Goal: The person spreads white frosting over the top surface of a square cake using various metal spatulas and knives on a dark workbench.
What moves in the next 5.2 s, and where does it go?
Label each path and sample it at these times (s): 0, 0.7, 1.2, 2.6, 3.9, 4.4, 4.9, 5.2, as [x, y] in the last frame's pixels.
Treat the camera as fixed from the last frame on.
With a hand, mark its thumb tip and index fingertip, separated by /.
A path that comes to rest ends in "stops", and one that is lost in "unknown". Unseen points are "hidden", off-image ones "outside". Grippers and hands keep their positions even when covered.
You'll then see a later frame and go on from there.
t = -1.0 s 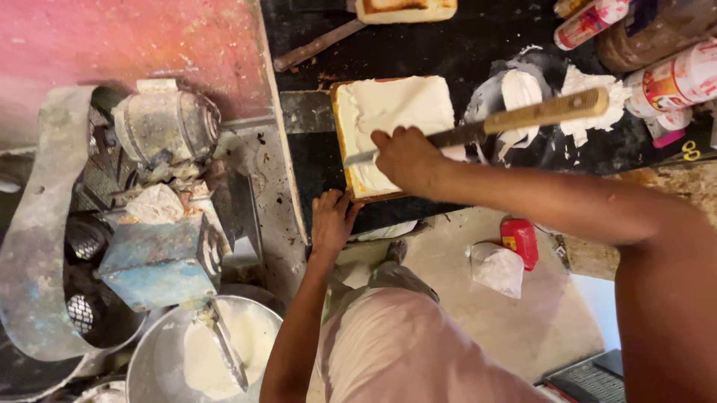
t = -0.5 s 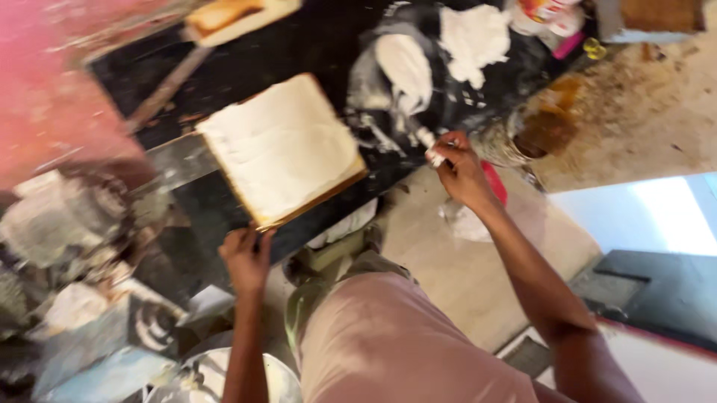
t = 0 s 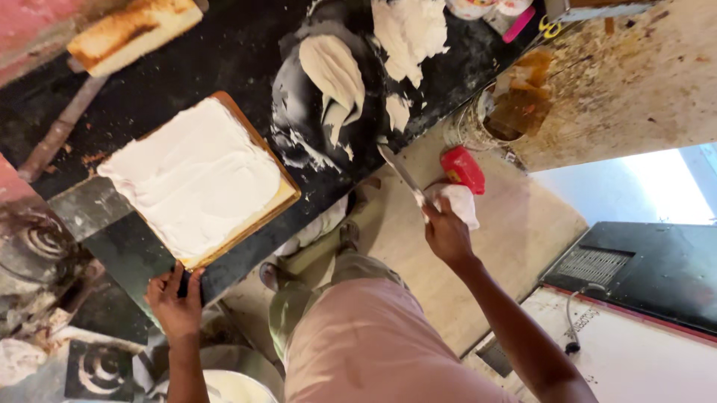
long spatula knife with wooden handle: [423, 201] [347, 173] [127, 139] [119, 136] [344, 202] [123, 191] [149, 193] [106, 135]
left hand: [201, 274]/[182, 264] [189, 286]/[166, 279] [184, 287]/[163, 279] [177, 284]/[161, 276] [191, 293]/[171, 286] [179, 290]/[160, 282] stops
right hand: [432, 225]/[424, 206] [354, 181]/[344, 176] [108, 219]/[119, 209] [117, 215]/[122, 205] [318, 218]/[310, 215] [117, 259]/[123, 251] [143, 259]/[148, 249] [113, 209]/[111, 198]

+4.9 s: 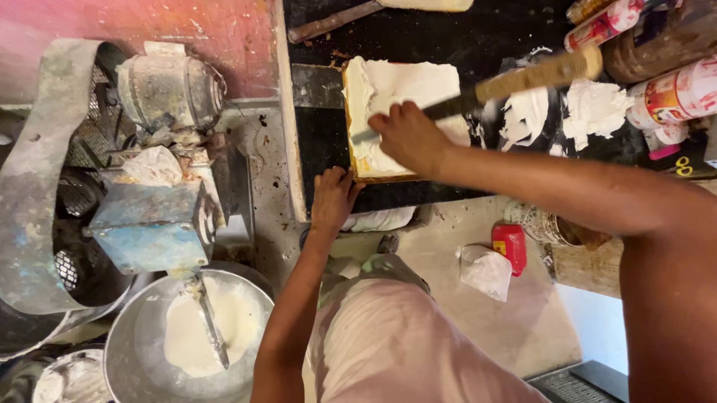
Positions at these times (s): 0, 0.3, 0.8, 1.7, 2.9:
long spatula knife with wooden handle: [462, 103] [453, 46] [532, 200] [537, 192] [459, 104]
right hand: [401, 144]/[405, 140] [396, 96]/[395, 88] [491, 185]/[478, 176] [501, 194]/[485, 187] [402, 153]/[394, 146]

